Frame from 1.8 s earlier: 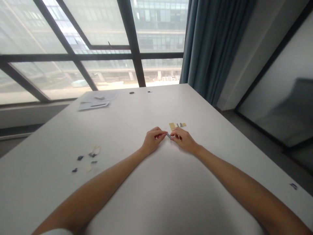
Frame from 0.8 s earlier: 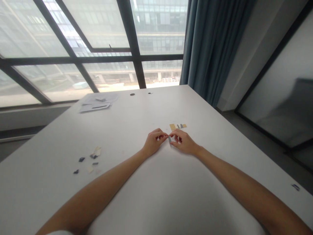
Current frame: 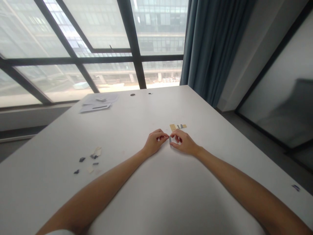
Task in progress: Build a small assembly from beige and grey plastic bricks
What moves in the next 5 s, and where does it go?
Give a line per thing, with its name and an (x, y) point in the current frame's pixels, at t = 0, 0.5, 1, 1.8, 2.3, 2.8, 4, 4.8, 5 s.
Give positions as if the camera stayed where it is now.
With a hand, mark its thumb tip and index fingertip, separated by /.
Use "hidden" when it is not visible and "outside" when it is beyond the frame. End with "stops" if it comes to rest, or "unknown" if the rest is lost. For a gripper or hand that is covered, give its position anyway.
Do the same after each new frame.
small grey brick: (170, 140) (173, 136) (179, 129) (178, 132) stops
right hand: (172, 143)/(171, 138) (174, 139)/(173, 134) (180, 132)/(180, 128) (178, 135)/(178, 131) stops

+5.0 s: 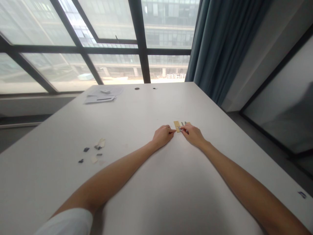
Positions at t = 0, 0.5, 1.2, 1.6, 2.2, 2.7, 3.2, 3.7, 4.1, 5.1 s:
left hand: (173, 133)/(177, 132) (173, 132)/(177, 131) (173, 133)/(177, 131) (172, 132)/(177, 131) (172, 132)/(175, 131) (176, 141)/(173, 145) (175, 142)/(172, 145) (175, 144)/(172, 146) (176, 145)/(172, 147) (178, 145)/(173, 146)
right hand: (183, 131)/(180, 130) (183, 131)/(181, 130) (183, 131)/(181, 130) (183, 130)/(182, 131) (184, 129)/(183, 132) (182, 140)/(185, 144) (181, 144)/(183, 147) stops

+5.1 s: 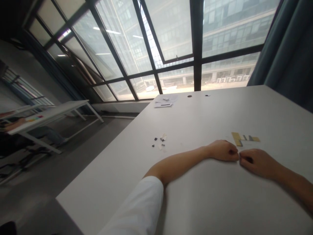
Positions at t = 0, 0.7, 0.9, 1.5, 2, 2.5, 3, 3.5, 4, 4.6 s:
small beige brick: (163, 137) (163, 136) (163, 136) (162, 135) (207, 130) (239, 140) stops
left hand: (239, 157)/(231, 157) (170, 127)/(170, 127) (161, 133)/(161, 133) (163, 136)/(162, 136) (207, 130)/(205, 129) (241, 142)/(237, 139) (239, 143)/(239, 140) (237, 142)/(238, 140) (238, 143)/(238, 140) (238, 142)/(242, 140)
right hand: (240, 159)/(249, 165) (239, 159)/(249, 164) (240, 159)/(249, 163) (240, 158)/(249, 163) (242, 149)/(239, 151) (242, 143)/(236, 139) (243, 143)/(240, 141) (243, 143)/(239, 140) (242, 143)/(239, 141) (243, 143)/(242, 141)

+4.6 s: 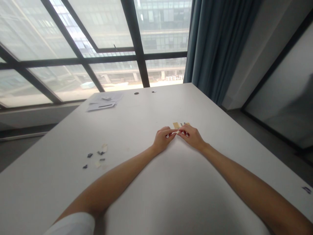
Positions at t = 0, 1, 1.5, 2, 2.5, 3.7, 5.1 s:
small beige brick: (178, 132) (177, 132) (177, 132) (177, 132) (177, 132) (183, 128) (182, 131)
left hand: (176, 133)/(178, 131) (177, 133)/(176, 132) (175, 132)/(177, 131) (175, 132)/(176, 131) (175, 132)/(176, 132) (173, 131)/(174, 134) (173, 134)/(175, 137)
right hand: (178, 134)/(178, 132) (179, 132)/(178, 133) (178, 134)/(178, 134) (179, 134)/(178, 135) (179, 134)/(176, 131) (184, 130)/(183, 128) (184, 132)/(183, 133)

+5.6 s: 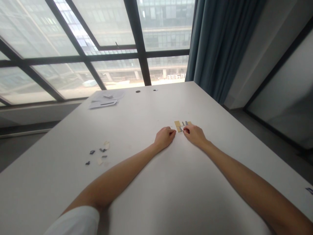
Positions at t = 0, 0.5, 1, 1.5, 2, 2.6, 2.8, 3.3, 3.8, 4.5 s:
right hand: (185, 131)/(184, 132) (185, 131)/(184, 132) (185, 131)/(184, 132) (185, 131)/(184, 132) (185, 131)/(184, 132) (187, 130)/(184, 131) (187, 129)/(185, 130) (192, 125)/(189, 126) (192, 126)/(190, 129) (188, 128)/(185, 130)

